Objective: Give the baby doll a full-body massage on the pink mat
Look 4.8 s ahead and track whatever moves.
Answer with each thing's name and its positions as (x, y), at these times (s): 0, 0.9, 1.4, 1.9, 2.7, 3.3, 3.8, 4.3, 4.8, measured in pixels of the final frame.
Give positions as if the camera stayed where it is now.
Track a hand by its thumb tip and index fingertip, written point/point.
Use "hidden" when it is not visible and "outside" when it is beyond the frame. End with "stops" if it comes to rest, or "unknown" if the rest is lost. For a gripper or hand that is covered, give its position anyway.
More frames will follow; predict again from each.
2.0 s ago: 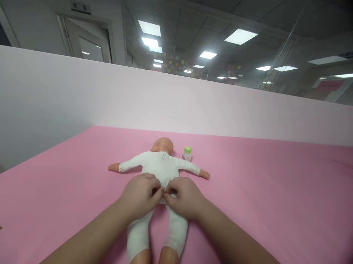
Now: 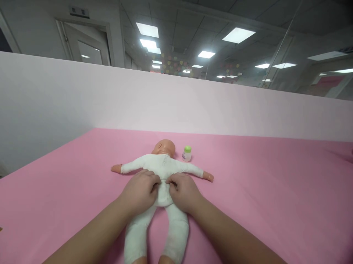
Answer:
baby doll in white outfit: (163, 181) (164, 183) (163, 184) (163, 184) (163, 188) (162, 187) (163, 188) (162, 195) (163, 195)
left hand: (154, 185)/(160, 189) (157, 193)/(157, 193) (157, 180)/(162, 178) (158, 184)/(164, 171) (159, 176)/(153, 192) (156, 180)/(163, 171) (158, 181)/(164, 171) (163, 182)/(159, 190) (165, 185)/(164, 168)
right hand: (174, 186)/(167, 186) (172, 190)/(166, 186) (170, 184)/(167, 185) (169, 185)/(168, 171) (170, 187)/(166, 181) (167, 186)/(168, 171) (167, 185)/(168, 172) (166, 184)/(167, 178) (168, 185)/(169, 171)

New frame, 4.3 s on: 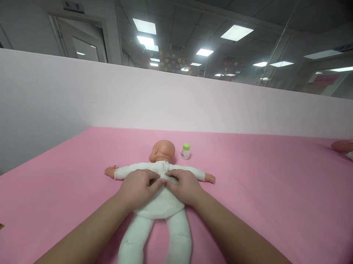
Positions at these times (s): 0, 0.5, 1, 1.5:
left hand: (162, 178)/(158, 186) (164, 181)/(163, 165) (164, 182)/(164, 170) (154, 171)/(152, 176)
right hand: (165, 180)/(165, 175) (167, 181)/(168, 168) (165, 182)/(168, 167) (171, 176)/(169, 170)

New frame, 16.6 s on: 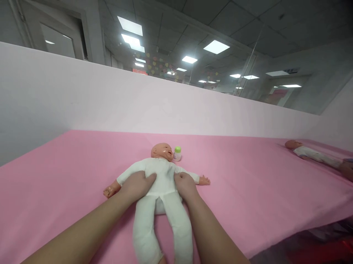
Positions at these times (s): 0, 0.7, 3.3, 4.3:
baby doll in white outfit: (162, 186) (160, 187) (157, 199) (158, 197)
left hand: (154, 173)/(148, 182) (149, 177)/(152, 162) unknown
right hand: (176, 173)/(176, 181) (171, 171)/(173, 174) (159, 152)/(160, 146) (158, 152)/(160, 145)

